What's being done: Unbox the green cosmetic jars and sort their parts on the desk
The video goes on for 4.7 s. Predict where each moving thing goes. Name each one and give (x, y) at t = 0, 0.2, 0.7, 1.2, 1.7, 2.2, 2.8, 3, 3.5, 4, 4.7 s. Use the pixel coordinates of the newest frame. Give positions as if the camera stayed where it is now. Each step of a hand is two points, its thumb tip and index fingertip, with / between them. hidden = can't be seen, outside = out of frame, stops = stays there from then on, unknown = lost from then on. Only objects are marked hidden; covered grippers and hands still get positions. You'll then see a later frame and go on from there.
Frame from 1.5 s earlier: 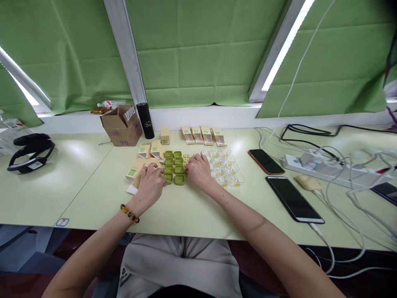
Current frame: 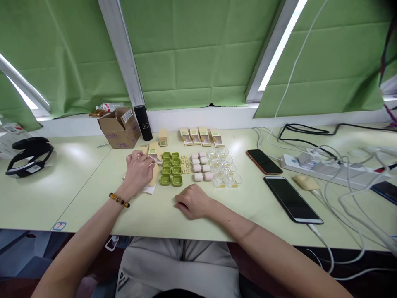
small tan cardboard cosmetic box: (163, 139) (163, 139) (163, 139) (164, 138) (165, 137) (173, 137) (185, 169) stops
left hand: (153, 164)/(155, 166) (152, 156)/(154, 156) (163, 145)/(164, 137) (170, 144)/(169, 138) (171, 140)/(169, 138) (169, 140)/(168, 135) (176, 167)/(177, 154) (175, 169)/(175, 155) (182, 181)/(176, 166) (175, 173)/(176, 160) (185, 178)/(181, 162)
right hand: (177, 205)/(184, 206) (178, 205)/(184, 206) (178, 206)/(185, 206) (178, 209)/(185, 207) (176, 209)/(184, 207) (181, 196)/(187, 198) (186, 181)/(193, 158) (185, 182)/(192, 160) (184, 184)/(188, 160) (192, 170)/(192, 159) (197, 167)/(192, 159)

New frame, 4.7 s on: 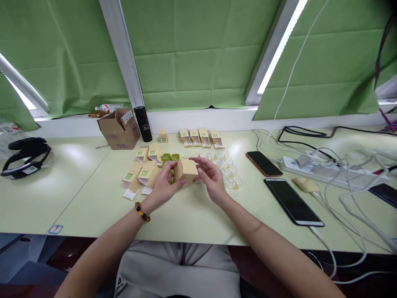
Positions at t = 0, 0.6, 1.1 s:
left hand: (185, 179)/(181, 164) (177, 178)/(182, 166) (175, 178)/(181, 166)
right hand: (198, 168)/(193, 160) (190, 175)/(191, 163) (200, 172)/(197, 162)

